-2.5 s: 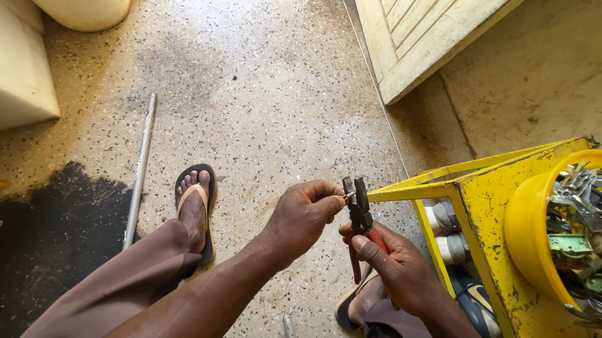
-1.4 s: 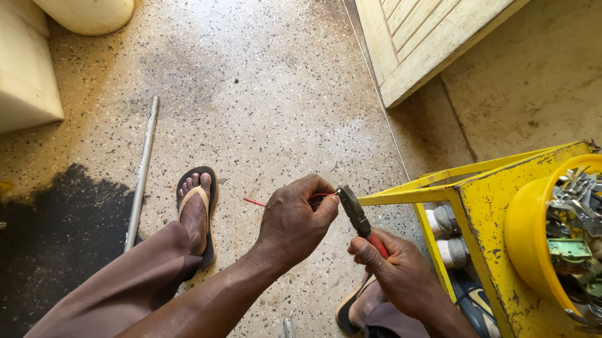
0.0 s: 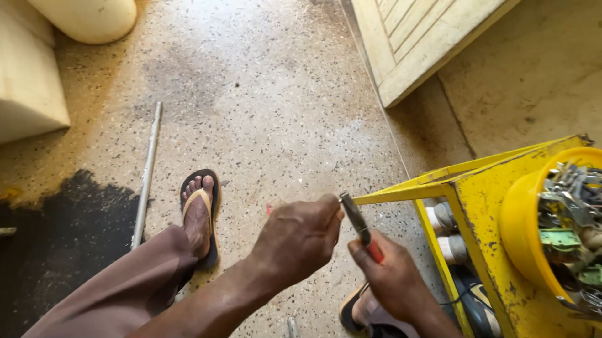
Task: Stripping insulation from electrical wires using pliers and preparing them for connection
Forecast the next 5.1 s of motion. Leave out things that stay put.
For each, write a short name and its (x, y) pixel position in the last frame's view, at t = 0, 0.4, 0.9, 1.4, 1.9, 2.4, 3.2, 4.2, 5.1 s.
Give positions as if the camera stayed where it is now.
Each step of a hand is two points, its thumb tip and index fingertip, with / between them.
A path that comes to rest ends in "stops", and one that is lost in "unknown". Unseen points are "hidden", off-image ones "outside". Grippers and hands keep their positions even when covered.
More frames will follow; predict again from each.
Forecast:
red-handled pliers: (365, 235) (366, 236) (361, 245) (365, 244) (363, 241) (359, 238) (357, 237) (351, 242) (362, 242)
joined red and brown wires: (337, 202) (338, 202) (325, 200) (331, 206) (335, 205) (333, 209) (316, 196) (306, 181) (318, 186)
left hand: (340, 209)/(331, 224) (342, 213)/(326, 229) (322, 199)/(313, 206) (329, 208)/(337, 206) (330, 203)/(338, 204) (326, 208)/(335, 212) (337, 216)/(313, 233) (323, 201)/(288, 218) (329, 214)/(298, 225)
right hand: (350, 244)/(360, 261) (352, 243)/(362, 262) (351, 263)/(351, 267) (354, 268)/(344, 259) (353, 259)/(346, 250) (350, 253)/(344, 238) (343, 248)/(350, 270) (339, 253)/(345, 278) (348, 250)/(348, 276)

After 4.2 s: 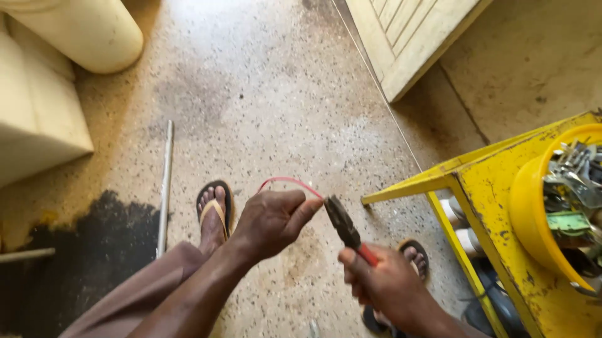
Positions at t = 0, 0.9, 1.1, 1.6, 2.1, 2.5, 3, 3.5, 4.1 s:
red-handled pliers: (353, 240) (364, 239) (365, 238) (356, 243) (359, 239) (357, 237) (356, 233) (355, 234) (362, 236)
joined red and brown wires: (303, 184) (315, 188) (317, 188) (317, 185) (317, 179) (312, 184) (320, 188) stops
left hand: (319, 202)/(287, 222) (327, 215)/(297, 229) (329, 215)/(319, 217) (326, 204)/(328, 209) (325, 200)/(325, 210) (328, 201)/(327, 212) (333, 207)/(329, 225) (337, 211)/(330, 231) (339, 224)/(333, 240)
right hand: (342, 252)/(350, 277) (350, 248)/(353, 274) (352, 249)/(346, 258) (348, 257)/(353, 225) (350, 250)/(349, 237) (346, 245)/(356, 255) (345, 241)/(353, 259) (342, 243)/(349, 260) (347, 241)/(366, 262)

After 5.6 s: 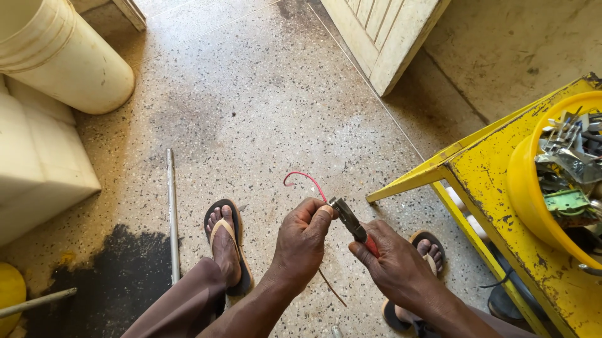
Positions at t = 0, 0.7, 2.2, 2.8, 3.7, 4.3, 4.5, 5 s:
red-handled pliers: (359, 233) (362, 237) (365, 234) (367, 231) (366, 232) (364, 233) (364, 232) (389, 211)
joined red and brown wires: (319, 189) (317, 185) (319, 192) (329, 183) (332, 184) (331, 192) (335, 209) (342, 201)
left hand: (329, 208)/(338, 217) (334, 214)/(331, 232) (339, 223)/(338, 236) (336, 211)/(344, 214) (340, 215)/(344, 224) (335, 217)/(334, 180) (342, 216)/(334, 200) (336, 203)/(338, 218)
right hand: (351, 245)/(361, 248) (345, 241)/(370, 260) (352, 246)/(383, 264) (354, 246)/(365, 257) (353, 247)/(348, 247) (352, 245)/(357, 257) (352, 245)/(359, 259) (375, 227)/(377, 238)

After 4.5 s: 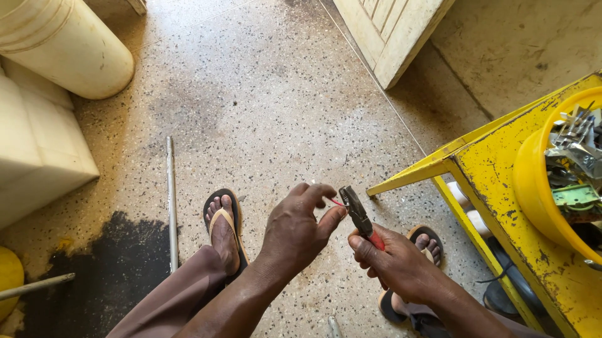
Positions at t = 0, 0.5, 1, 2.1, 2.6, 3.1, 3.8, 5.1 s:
red-handled pliers: (364, 225) (390, 205) (383, 204) (401, 200) (383, 212) (392, 197) (385, 199) (372, 214)
joined red and brown wires: (336, 202) (343, 193) (356, 201) (369, 198) (347, 202) (337, 193) (330, 190) (269, 219)
left hand: (343, 209)/(335, 193) (337, 195)/(338, 211) (353, 201)/(358, 213) (360, 199)/(369, 206) (365, 202)/(360, 189) (352, 191)/(353, 193) (344, 183)/(344, 190) (342, 195)/(352, 207)
right hand: (352, 238)/(359, 252) (375, 221)/(377, 232) (363, 218)/(360, 206) (389, 224)/(388, 215) (370, 228)/(367, 217) (380, 232)/(379, 213) (378, 227)/(370, 211) (364, 231)/(363, 225)

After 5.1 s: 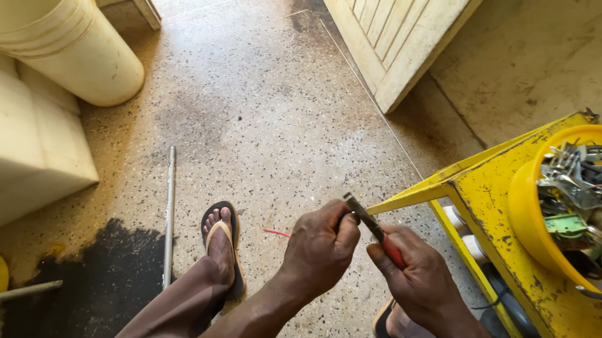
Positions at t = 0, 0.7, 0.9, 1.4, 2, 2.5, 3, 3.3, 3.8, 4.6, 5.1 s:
red-handled pliers: (378, 234) (383, 239) (382, 238) (378, 239) (380, 238) (379, 241) (390, 224) (382, 223) (383, 221) (373, 234) (376, 235)
joined red and brown wires: (279, 234) (281, 228) (279, 227) (286, 225) (285, 231) (281, 225) (353, 218) (333, 208) (360, 194) (328, 181) (327, 182)
left hand: (352, 214)/(360, 226) (356, 222)/(354, 233) (357, 222)/(353, 233) (355, 217)/(358, 231) (356, 219)/(355, 234) (356, 222)/(349, 239) (384, 259)/(424, 266) (365, 210)/(367, 170) (372, 214)/(373, 174) (350, 193)/(372, 172) (348, 194)/(371, 176)
right hand: (371, 251)/(369, 244) (376, 260)/(361, 265) (372, 256)/(370, 266) (376, 260)/(365, 274) (369, 259)/(371, 268) (377, 261)/(370, 275) (383, 240)/(386, 257) (378, 234)/(366, 255) (373, 233)/(373, 254) (370, 249)/(358, 266) (377, 254)/(353, 261)

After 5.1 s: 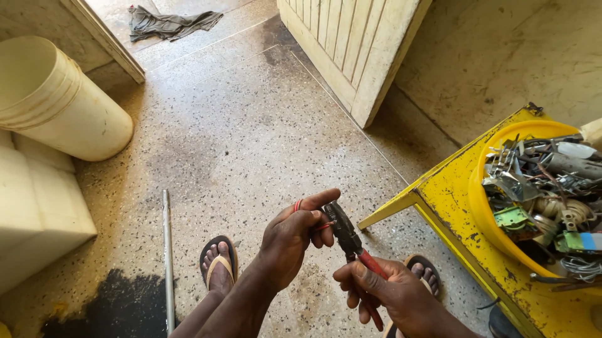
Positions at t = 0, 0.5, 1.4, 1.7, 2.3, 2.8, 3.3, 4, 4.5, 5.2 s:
red-handled pliers: (355, 250) (365, 239) (369, 232) (367, 238) (379, 227) (370, 232) (372, 236) (370, 238) (370, 240) (364, 239)
joined red and brown wires: (300, 207) (308, 214) (325, 223) (324, 227) (322, 213) (319, 211) (317, 215) (339, 245) (346, 240) (336, 239)
left hand: (317, 216)/(340, 195) (332, 219)/(334, 184) (336, 219)/(334, 205) (335, 227)/(334, 231) (332, 216)/(335, 222) (340, 208)/(342, 217) (346, 218)/(352, 225) (342, 237)/(332, 240) (362, 253)/(346, 268) (355, 247)/(326, 258)
right hand: (356, 268)/(337, 279) (354, 254)/(353, 268) (363, 249)/(357, 261) (359, 257)/(361, 267) (374, 248)/(355, 238) (361, 251)/(356, 232) (367, 254)/(362, 261) (365, 256)/(374, 267) (368, 257)/(366, 268) (362, 261)/(353, 264)

